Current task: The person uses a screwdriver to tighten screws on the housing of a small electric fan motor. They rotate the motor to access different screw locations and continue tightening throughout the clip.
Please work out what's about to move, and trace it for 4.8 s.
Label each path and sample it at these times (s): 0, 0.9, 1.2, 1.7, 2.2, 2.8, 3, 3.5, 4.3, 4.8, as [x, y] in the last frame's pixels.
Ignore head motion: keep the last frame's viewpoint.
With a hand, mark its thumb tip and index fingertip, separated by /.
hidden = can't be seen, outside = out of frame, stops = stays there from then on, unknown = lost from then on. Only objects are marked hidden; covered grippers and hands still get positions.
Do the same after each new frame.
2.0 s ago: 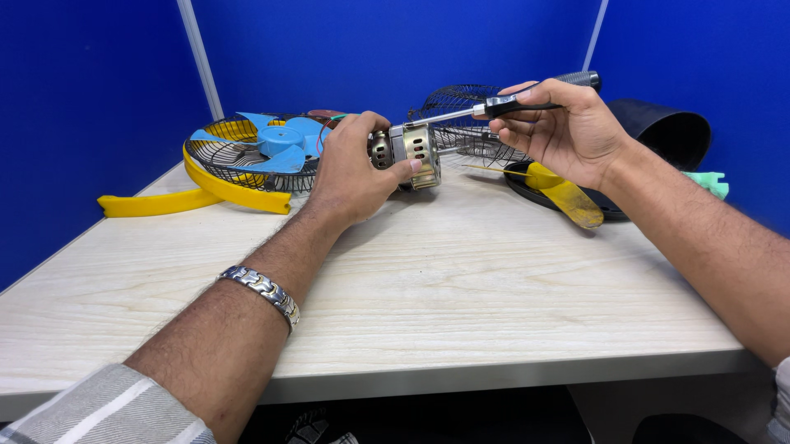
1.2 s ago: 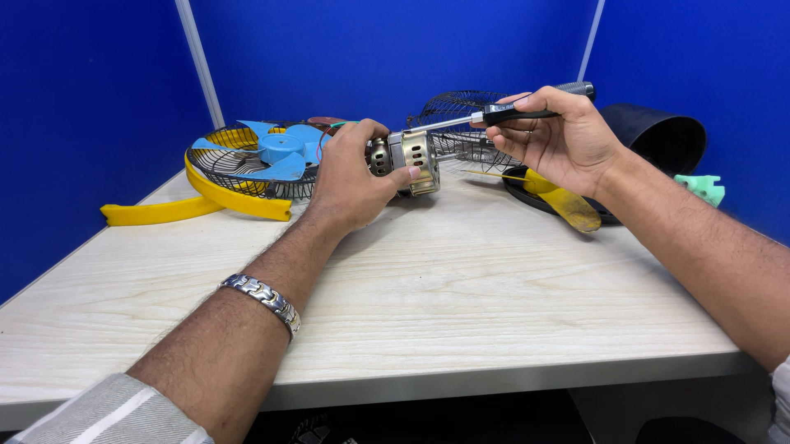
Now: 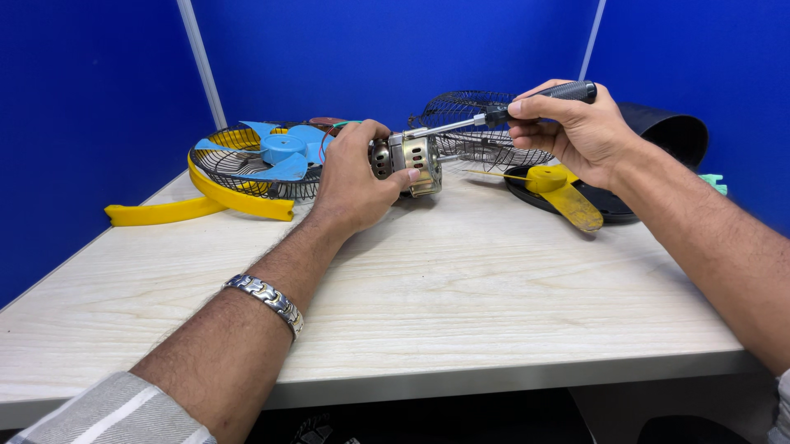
black-handled screwdriver: [497, 115] [495, 117] [493, 124] [485, 134] [483, 145] [484, 149] [485, 141] [479, 151] [480, 152] [479, 158]
left hand: [417, 177]/[391, 144] [415, 178]/[390, 146] [413, 177]/[390, 147] [405, 183]/[384, 147] [403, 180]/[383, 145] [410, 183]/[385, 146] [410, 186]/[384, 150] stops
right hand: [517, 107]/[518, 106] [516, 112]/[516, 106] [511, 122]/[525, 120] [507, 139]/[515, 119] [493, 146]/[501, 149] [505, 163]/[508, 145] [506, 154]/[510, 135] [491, 167]/[500, 148] [494, 167]/[505, 149] [489, 169]/[501, 164]

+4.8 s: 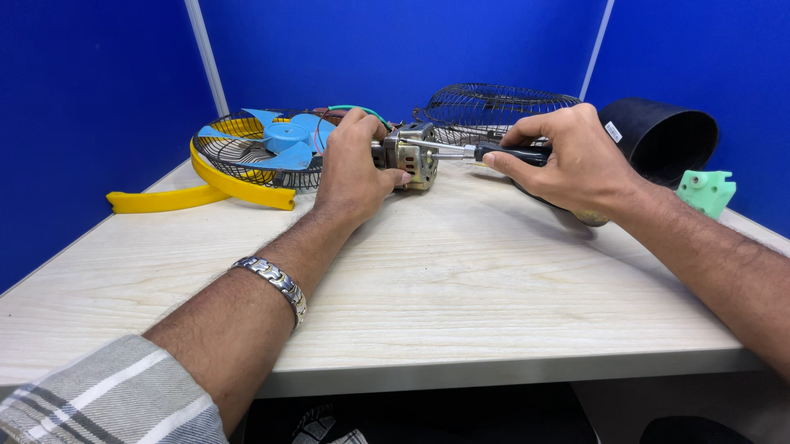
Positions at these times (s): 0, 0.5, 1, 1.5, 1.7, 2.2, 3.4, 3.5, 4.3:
left hand: [409, 179]/[389, 147] [412, 179]/[389, 146] [414, 178]/[391, 147] [415, 175]/[394, 142] [418, 172]/[393, 143] [429, 168]/[388, 133] [422, 166]/[382, 136] stops
right hand: [494, 163]/[506, 158] [489, 169]/[505, 158] [491, 168]/[505, 165] [489, 167]/[499, 177] [490, 169]/[501, 181] [483, 180]/[497, 179] [476, 174]/[483, 177] [475, 170]/[483, 171] [491, 163]/[505, 162]

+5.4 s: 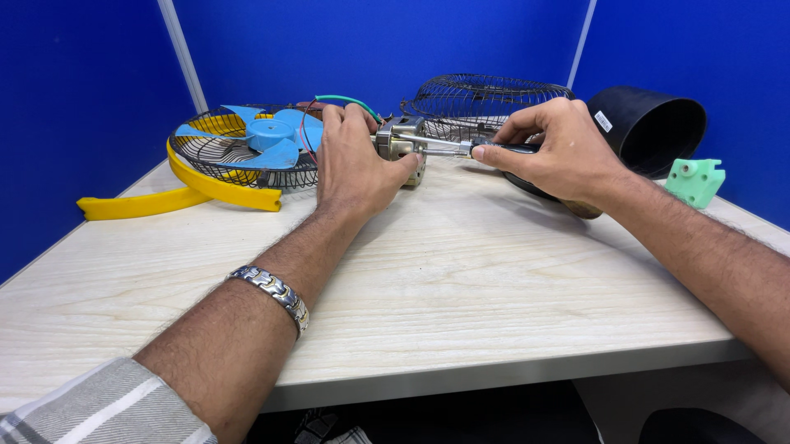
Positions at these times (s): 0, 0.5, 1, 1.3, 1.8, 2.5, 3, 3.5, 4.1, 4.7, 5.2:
metal fan motor: [399, 148] [397, 149] [399, 150] [398, 150] [397, 150] [398, 150] [400, 147] [400, 143] [419, 157] [424, 175] [414, 178]
black-handled screwdriver: [476, 149] [473, 155] [473, 159] [474, 150] [474, 165] [469, 171] [477, 170] [493, 136] [498, 141] [469, 181] [465, 187]
yellow fan blade: hidden hidden hidden hidden hidden hidden hidden hidden hidden [569, 157] [549, 170]
left hand: [416, 162]/[371, 132] [412, 161]/[374, 135] [410, 166]/[376, 135] [407, 165]/[375, 135] [406, 164]/[375, 134] [410, 165]/[374, 136] [406, 165]/[374, 129] [414, 179]/[368, 122] [420, 139]/[390, 140] [396, 127]/[391, 168] [386, 138]/[380, 163]
right hand: [481, 156]/[497, 154] [473, 161]/[488, 172] [481, 168]/[498, 173] [482, 171]/[493, 158] [472, 151]/[469, 185] [461, 173]/[476, 193] [477, 145]/[463, 190] [476, 141]/[480, 167] [482, 143]/[481, 165] [467, 201]/[478, 182] [530, 172]/[540, 157]

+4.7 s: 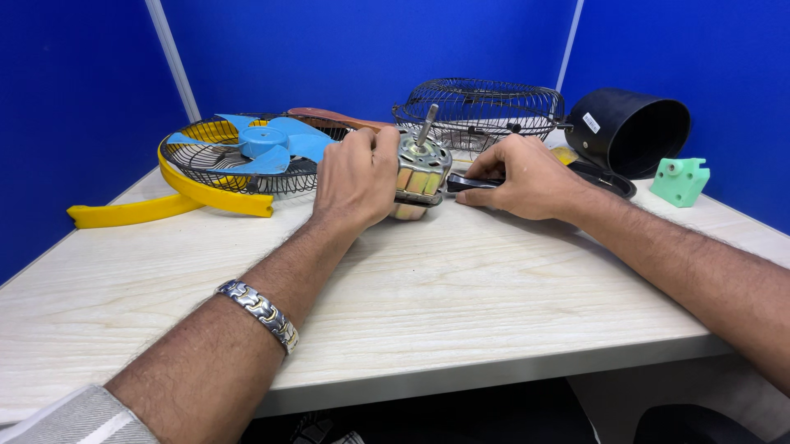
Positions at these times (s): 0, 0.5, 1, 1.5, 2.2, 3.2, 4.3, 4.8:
yellow fan blade: [562, 157] [542, 170] [550, 157] [569, 158] stops
left hand: [388, 129]/[384, 170] [378, 140]/[373, 165] [379, 142]/[372, 162] [380, 142]/[371, 162] [381, 143]/[371, 164] [370, 136]/[371, 150] [374, 132]/[370, 146] [419, 141]/[399, 89]
right hand: [460, 202]/[471, 182] [524, 172]/[534, 156] [547, 161]/[562, 146] [544, 169]/[544, 155] [538, 183]/[546, 174] [437, 166]/[432, 158] [453, 157]/[453, 154] [444, 191]/[436, 170]

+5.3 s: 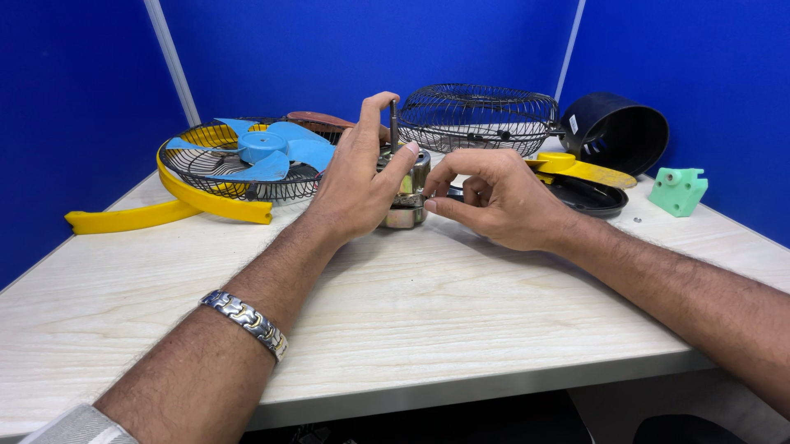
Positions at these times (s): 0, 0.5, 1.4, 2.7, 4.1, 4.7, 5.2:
metal fan motor: [405, 189] [402, 187] [398, 185] [403, 189] [389, 179] [372, 177] [367, 177]
left hand: [413, 147]/[396, 98] [428, 185]/[382, 93] [427, 196]/[390, 146] [437, 192]/[393, 152] [406, 155]/[372, 154] [384, 145]/[358, 151] [374, 139]/[350, 162]
right hand: [430, 207]/[429, 196] [447, 189]/[451, 180] [457, 193]/[467, 191] [610, 202]/[612, 195] [443, 218]/[442, 211] [410, 179]/[416, 158] [398, 172]/[412, 149]

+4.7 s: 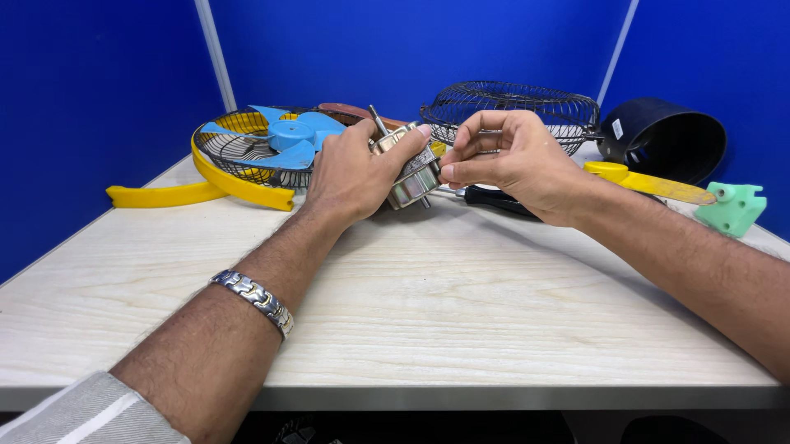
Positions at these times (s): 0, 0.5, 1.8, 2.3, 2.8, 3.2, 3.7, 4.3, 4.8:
small metal screw: hidden [429, 159] [436, 154] stops
left hand: [424, 136]/[395, 142] [414, 130]/[387, 153] [434, 141]/[420, 140] stops
right hand: [447, 173]/[455, 152] [436, 164]/[452, 142] [444, 156]/[458, 136] [447, 153]/[467, 134] [446, 153]/[458, 140] [446, 159]/[448, 159] stops

